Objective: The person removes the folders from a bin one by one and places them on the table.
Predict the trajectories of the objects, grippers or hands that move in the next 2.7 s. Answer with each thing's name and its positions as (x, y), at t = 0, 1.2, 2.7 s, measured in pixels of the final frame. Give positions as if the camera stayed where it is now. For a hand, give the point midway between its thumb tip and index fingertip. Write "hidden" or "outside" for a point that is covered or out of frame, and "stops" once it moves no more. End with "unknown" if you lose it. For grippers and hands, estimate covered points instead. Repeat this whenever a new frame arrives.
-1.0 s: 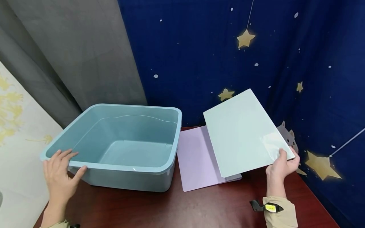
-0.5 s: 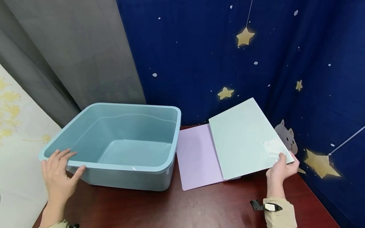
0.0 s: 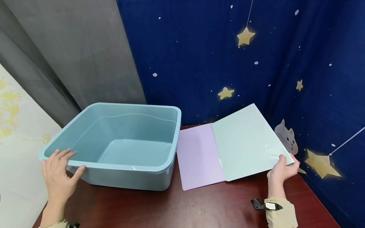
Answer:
pale green folder: (249, 143) (247, 149) (247, 150)
right hand: (283, 155) (279, 161) (278, 156)

